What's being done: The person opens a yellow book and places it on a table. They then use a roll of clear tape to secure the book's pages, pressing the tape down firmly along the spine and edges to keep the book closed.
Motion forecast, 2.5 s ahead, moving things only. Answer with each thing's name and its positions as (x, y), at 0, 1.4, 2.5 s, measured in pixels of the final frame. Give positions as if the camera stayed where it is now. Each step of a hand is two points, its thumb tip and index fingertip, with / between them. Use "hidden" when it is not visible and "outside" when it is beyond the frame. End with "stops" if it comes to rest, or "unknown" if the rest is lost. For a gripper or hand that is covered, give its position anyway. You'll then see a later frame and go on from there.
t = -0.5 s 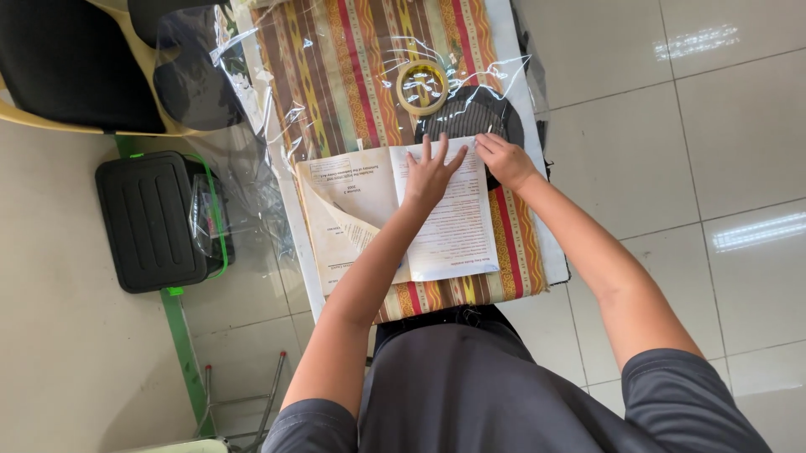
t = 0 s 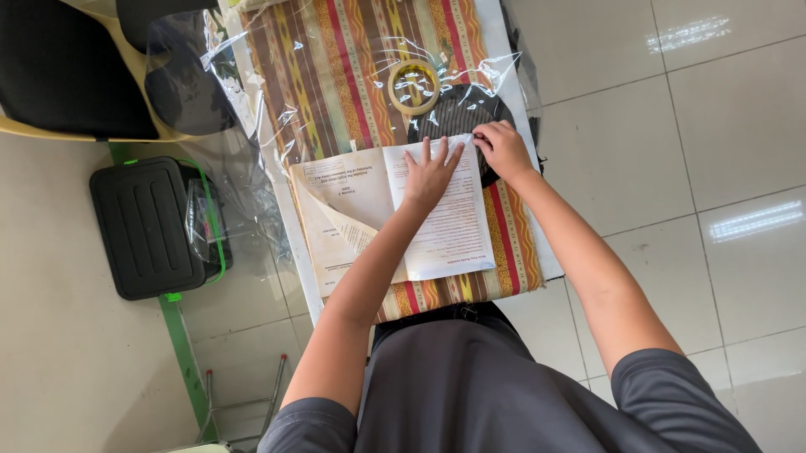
left hand: (445, 169)/(461, 144) (424, 174)/(430, 138) (437, 161)/(456, 130)
right hand: (474, 139)/(475, 131) (471, 147)/(474, 128) (461, 124)/(465, 118)

